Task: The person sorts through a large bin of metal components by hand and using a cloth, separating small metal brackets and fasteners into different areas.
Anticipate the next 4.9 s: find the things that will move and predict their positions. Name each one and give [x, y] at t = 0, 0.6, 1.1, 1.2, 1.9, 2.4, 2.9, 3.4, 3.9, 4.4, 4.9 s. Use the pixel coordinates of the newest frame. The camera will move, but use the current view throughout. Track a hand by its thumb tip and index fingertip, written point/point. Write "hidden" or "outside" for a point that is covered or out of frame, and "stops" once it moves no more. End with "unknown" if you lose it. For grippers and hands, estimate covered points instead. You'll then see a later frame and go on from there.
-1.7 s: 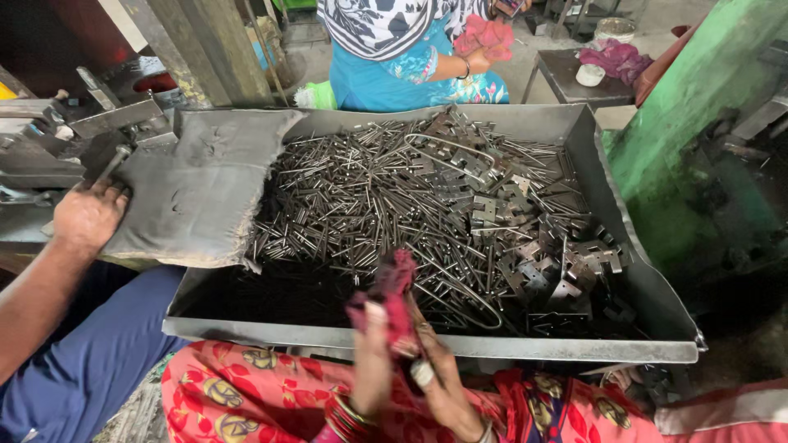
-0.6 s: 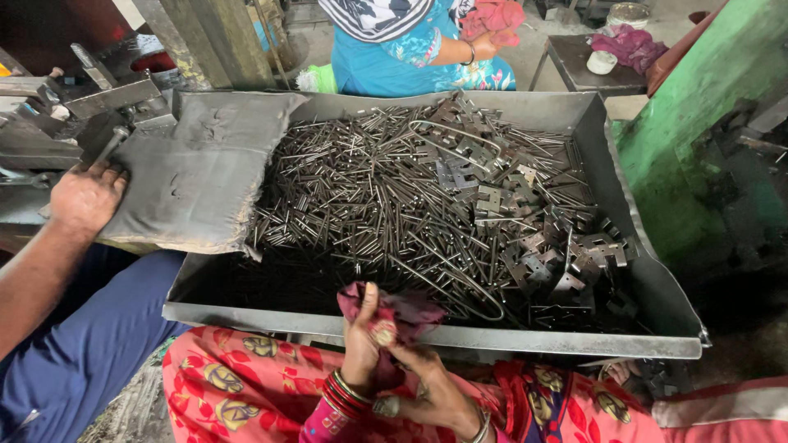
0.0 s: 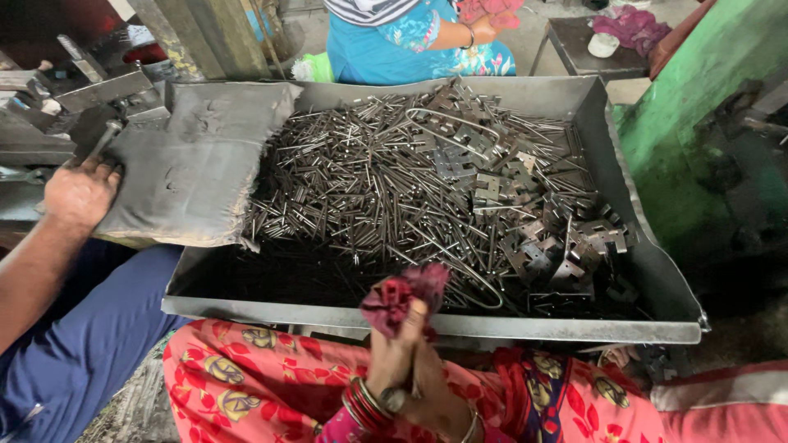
red cloth rag: [401, 299] [386, 315] [406, 320] [402, 323] [430, 287] [382, 282] [446, 314] [455, 302] [406, 304] [419, 288] [457, 284]
left hand: [411, 302]/[412, 293] [362, 282]/[380, 292] [404, 304]/[401, 306] [384, 298]/[394, 303] [435, 294]/[437, 289] [370, 273]/[374, 264] [452, 349]/[447, 311] [466, 355]/[460, 320] [392, 289]/[394, 280] [393, 285]/[415, 274] [480, 372]/[464, 305]
right hand: [390, 390]/[400, 320] [405, 383]/[382, 333] [436, 345]/[407, 322] [433, 345]/[393, 332] [426, 377]/[441, 297] [451, 349]/[413, 294] [477, 330]/[460, 269] [496, 327]/[468, 273] [382, 391]/[419, 314] [404, 352]/[432, 289] [478, 293]/[460, 280]

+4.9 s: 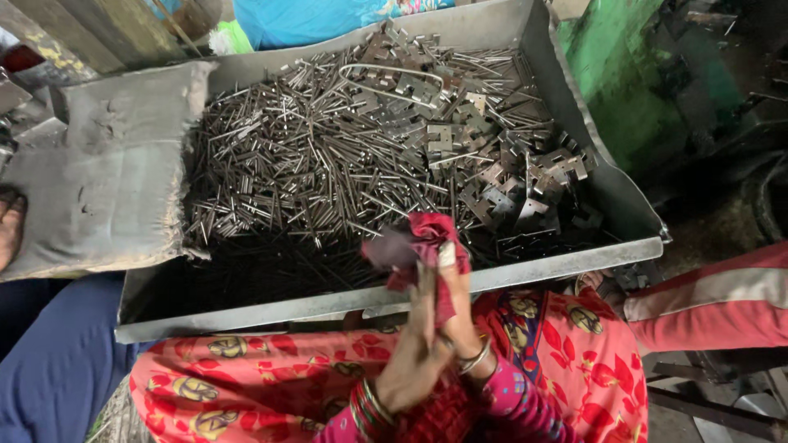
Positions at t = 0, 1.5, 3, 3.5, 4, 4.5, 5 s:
red cloth rag: [421, 249] [436, 270] [484, 246] [438, 267] [459, 263] [461, 264] [449, 259]
left hand: [453, 335]/[430, 269] [460, 338]/[448, 276] [333, 273]/[398, 243] [452, 337]/[426, 268] [474, 354]/[452, 291] [448, 338]/[443, 291] [443, 309]/[412, 255]
right hand: [445, 252]/[426, 242] [440, 270]/[433, 247] [482, 240]/[472, 227] [451, 261]/[445, 248] [452, 258]/[420, 249] [474, 265]/[475, 242] [435, 271]/[446, 244]

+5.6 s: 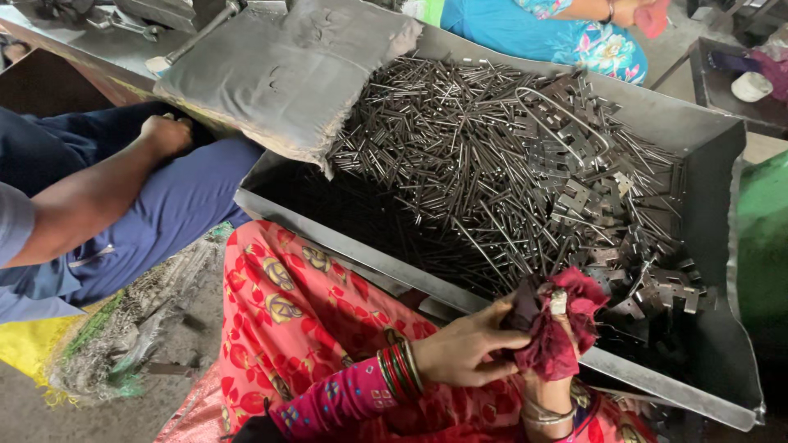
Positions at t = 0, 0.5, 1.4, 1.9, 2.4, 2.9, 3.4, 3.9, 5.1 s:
red cloth rag: [557, 322] [530, 300] [569, 310] [523, 331] [582, 316] [568, 315] [554, 302] [570, 306] [511, 320]
left hand: [516, 372]/[534, 347] [546, 353]/[532, 272] [547, 356]/[553, 296] [492, 311]/[504, 274] [540, 398]/[557, 331] [449, 259]/[530, 268] [549, 414]/[564, 332] [452, 275]/[498, 241] [500, 363]/[518, 340]
right hand: [561, 301]/[542, 284] [534, 308]/[511, 279] [554, 335]/[543, 308] [512, 344]/[518, 321] [573, 306]/[548, 304] [607, 296]/[580, 272] [536, 313]/[530, 298] [605, 289]/[579, 280] [466, 326]/[465, 310]

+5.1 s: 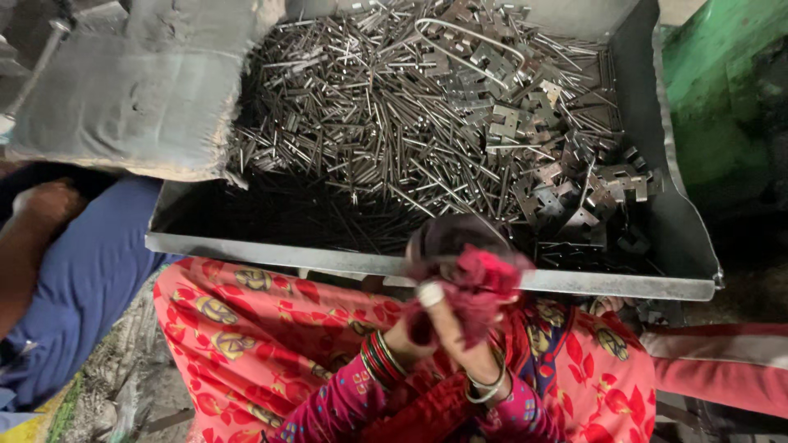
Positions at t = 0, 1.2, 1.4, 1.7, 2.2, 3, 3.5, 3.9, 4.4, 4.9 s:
red cloth rag: [465, 277] [424, 260] [396, 247] [376, 236] [431, 247] [459, 255] [470, 210] [509, 264] [484, 226] [492, 252]
left hand: [465, 322]/[477, 294] [404, 251]/[410, 231] [373, 240]/[379, 224] [340, 223]/[350, 204] [420, 246]/[407, 210] [476, 255]/[482, 238] [469, 198]/[465, 191] [503, 302]/[516, 255] [481, 221]/[481, 209] [501, 254]/[496, 238]
right hand: [422, 298]/[419, 280] [455, 288]/[424, 273] [438, 301]/[402, 276] [538, 235]/[454, 219] [465, 290]/[455, 245] [504, 272]/[474, 231] [526, 252]/[461, 238] [491, 236]/[447, 210] [512, 240]/[441, 223] [497, 270]/[502, 245]

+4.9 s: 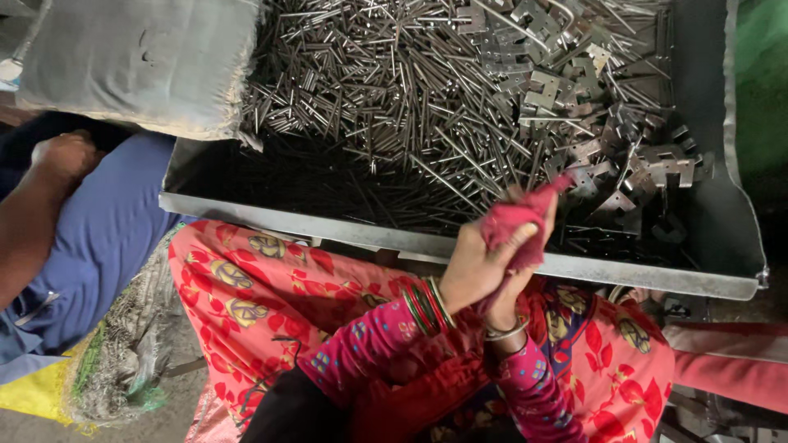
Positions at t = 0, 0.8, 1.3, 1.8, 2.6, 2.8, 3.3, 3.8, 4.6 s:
red cloth rag: [517, 231] [490, 238] [466, 217] [533, 267] [524, 212] [502, 189] [414, 174] [475, 217] [349, 220]
left hand: [531, 238]/[525, 219] [492, 220]/[503, 221] [478, 214]/[482, 202] [533, 284]/[545, 224] [525, 233]/[520, 176] [492, 189]/[484, 157] [404, 156]/[414, 147] [489, 215]/[493, 190] [335, 206]/[346, 192]
right hand: [519, 250]/[527, 222] [503, 220]/[548, 201] [582, 232]/[541, 167] [556, 229]/[533, 187] [594, 264]/[564, 204] [577, 255]/[520, 187] [626, 240]/[534, 167] [501, 232]/[500, 183] [480, 246]/[454, 216]

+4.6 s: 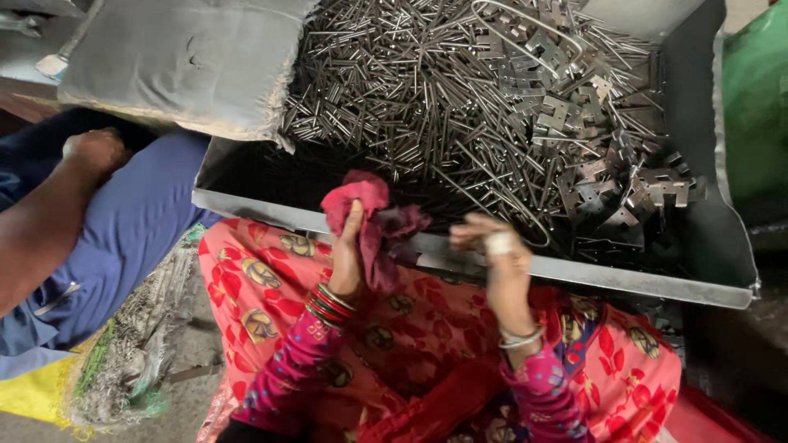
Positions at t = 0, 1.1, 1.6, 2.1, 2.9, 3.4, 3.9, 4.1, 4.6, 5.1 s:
red cloth rag: [369, 221] [410, 252] [424, 276] [422, 276] [413, 283] [424, 271] [426, 251] [455, 264] [439, 264] [427, 264]
U-shaped metal wire tongs: [496, 197] [496, 197] [496, 197] [496, 197] [496, 197] [496, 197] [478, 191] [469, 190] [521, 180] [578, 202]
left hand: [357, 207]/[367, 195] [413, 253]/[418, 246] [428, 275]/[426, 259] [429, 279]/[416, 261] [436, 284]/[423, 258] [431, 280]/[422, 256] [430, 260]/[412, 221] [454, 280]/[447, 243] [449, 271]/[453, 261] [411, 261]/[412, 255]
right hand: [499, 241]/[472, 216] [438, 237]/[426, 239] [617, 212]/[596, 204] [610, 189]/[522, 197] [491, 119]/[437, 155] [465, 251]/[473, 243] [502, 206]/[512, 198] [493, 188]/[500, 180] [554, 210]/[548, 212] [587, 234]/[575, 231]

